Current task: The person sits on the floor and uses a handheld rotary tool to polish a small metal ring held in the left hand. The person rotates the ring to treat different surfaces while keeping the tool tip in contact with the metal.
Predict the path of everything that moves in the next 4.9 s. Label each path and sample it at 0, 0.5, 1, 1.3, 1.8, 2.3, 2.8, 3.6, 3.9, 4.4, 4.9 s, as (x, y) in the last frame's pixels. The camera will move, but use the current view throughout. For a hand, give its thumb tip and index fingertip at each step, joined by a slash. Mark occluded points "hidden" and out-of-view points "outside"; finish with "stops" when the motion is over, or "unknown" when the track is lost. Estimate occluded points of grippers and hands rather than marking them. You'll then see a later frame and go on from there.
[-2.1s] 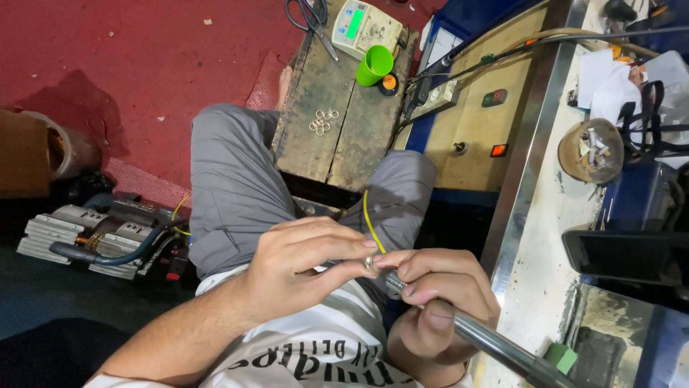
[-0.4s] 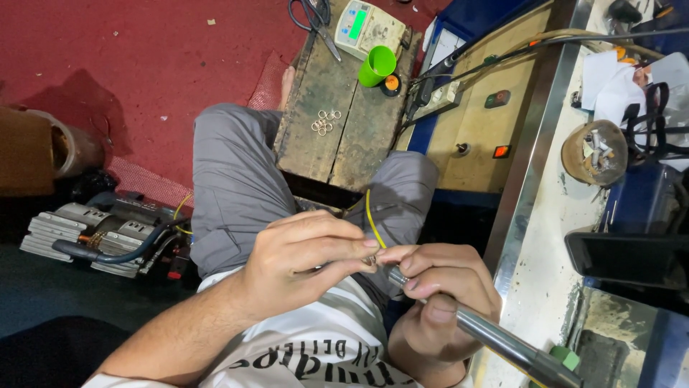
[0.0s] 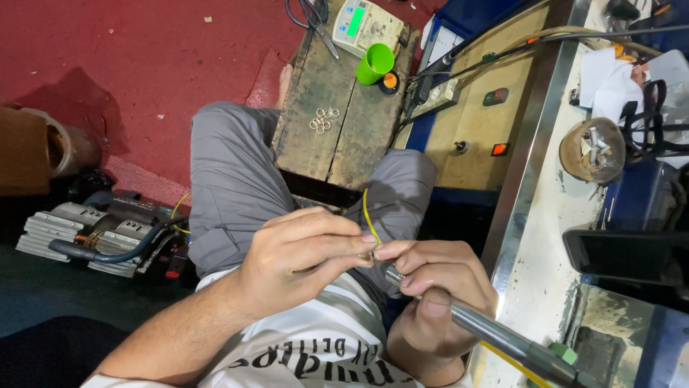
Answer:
left hand: (369, 259)/(369, 247) (370, 261)/(370, 246) (372, 265)/(367, 247) (374, 266)/(368, 246) (374, 268)/(366, 246) (374, 268)/(367, 246) (374, 270)/(365, 247) (374, 274)/(360, 248) stops

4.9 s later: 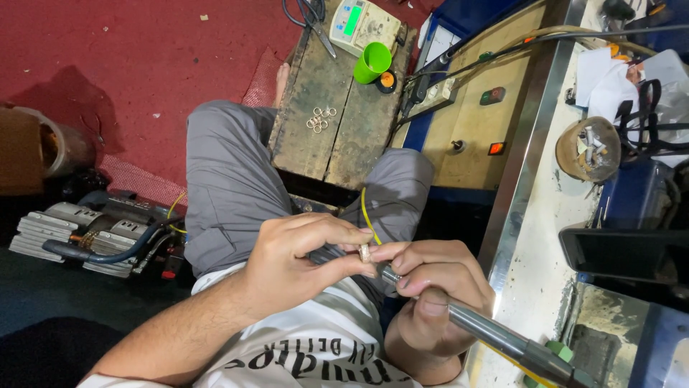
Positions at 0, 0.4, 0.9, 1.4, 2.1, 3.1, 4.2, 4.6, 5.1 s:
steel rotary tool with yellow hose: (480, 325) (480, 325) (479, 322) (500, 327) (497, 318) (480, 322) stops
left hand: (375, 275)/(366, 239) (375, 272)/(360, 243) (375, 275)/(362, 239) (371, 269)/(368, 230) (369, 261)/(366, 231) (370, 269)/(369, 242) stops
right hand: (440, 295)/(405, 287) (437, 297)/(403, 285) (438, 292)/(402, 282) (482, 317)/(446, 277) (472, 313)/(436, 271) (444, 303)/(410, 289) (446, 301)/(411, 285) stops

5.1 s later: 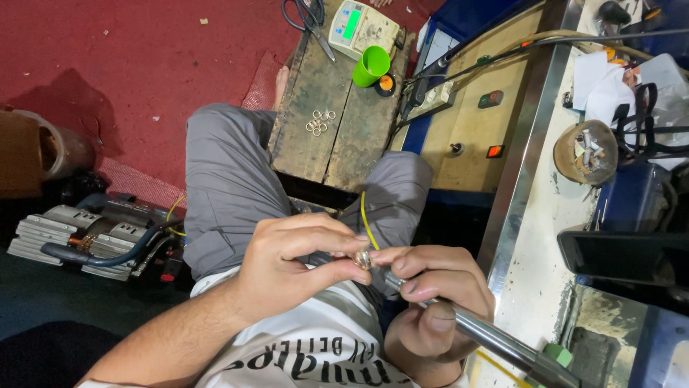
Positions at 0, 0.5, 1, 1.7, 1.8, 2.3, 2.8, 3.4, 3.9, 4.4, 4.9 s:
right hand: (447, 311)/(409, 288) (445, 309)/(406, 291) (446, 311)/(406, 289) (444, 310)/(403, 288) (445, 310)/(404, 285) (447, 310)/(407, 288) (441, 302)/(405, 286) (441, 301)/(400, 281) (435, 298)/(399, 285) (432, 304)/(397, 286) (435, 304)/(396, 286)

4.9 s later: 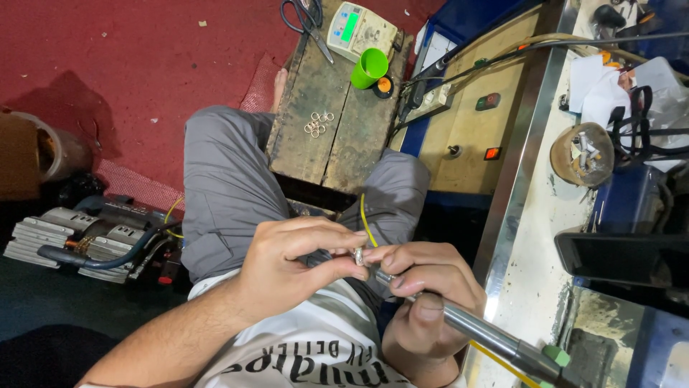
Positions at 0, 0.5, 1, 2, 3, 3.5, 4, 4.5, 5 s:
right hand: (433, 303)/(396, 286) (432, 303)/(397, 291) (432, 304)/(394, 292) (433, 303)/(398, 286) (430, 293)/(398, 285) (432, 299)/(397, 287) (429, 295)/(395, 285) (432, 288)/(401, 281) (429, 289)/(399, 282)

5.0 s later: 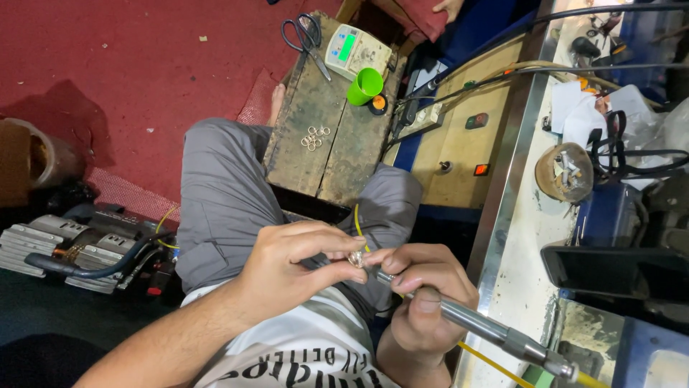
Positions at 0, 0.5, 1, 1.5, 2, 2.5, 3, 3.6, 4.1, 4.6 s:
steel rotary tool with yellow hose: (470, 319) (465, 319) (464, 339) (469, 338) (472, 335) (474, 337) (470, 333) stops
right hand: (427, 290)/(399, 286) (423, 303)/(399, 286) (423, 329)/(395, 298) (433, 316)/(400, 297) (432, 306)/(401, 295) (431, 312)/(401, 296) (429, 313)/(400, 289) (427, 299)/(397, 289) stops

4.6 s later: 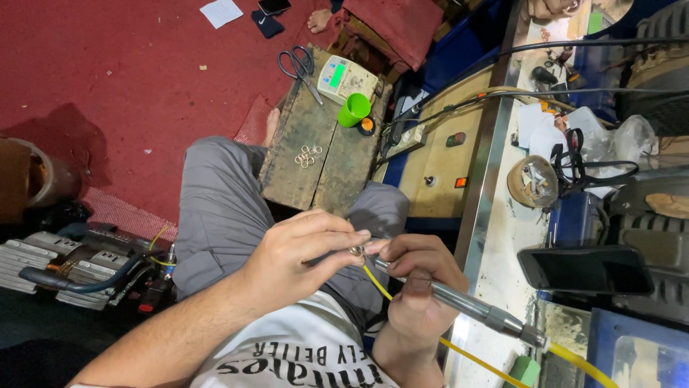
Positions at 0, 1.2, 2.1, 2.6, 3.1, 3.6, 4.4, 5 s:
small metal ring: (356, 250) (356, 251) (355, 257) (352, 263) stops
steel rotary tool with yellow hose: (460, 301) (454, 302) (466, 317) (462, 315) (456, 313) (455, 311) stops
left hand: (363, 260)/(367, 236) (363, 261)/(365, 237) (363, 271)/(357, 245) (359, 276)/(356, 253) (354, 274)/(352, 252) (355, 276)/(354, 252) (356, 279)/(353, 246) (355, 272)/(354, 247)
right hand: (419, 274)/(391, 271) (410, 268)/(388, 273) (421, 289)/(399, 276) (424, 285)/(397, 280) (415, 284)/(391, 282) (414, 283)/(391, 281) (413, 285)/(388, 284) (411, 288)/(387, 280)

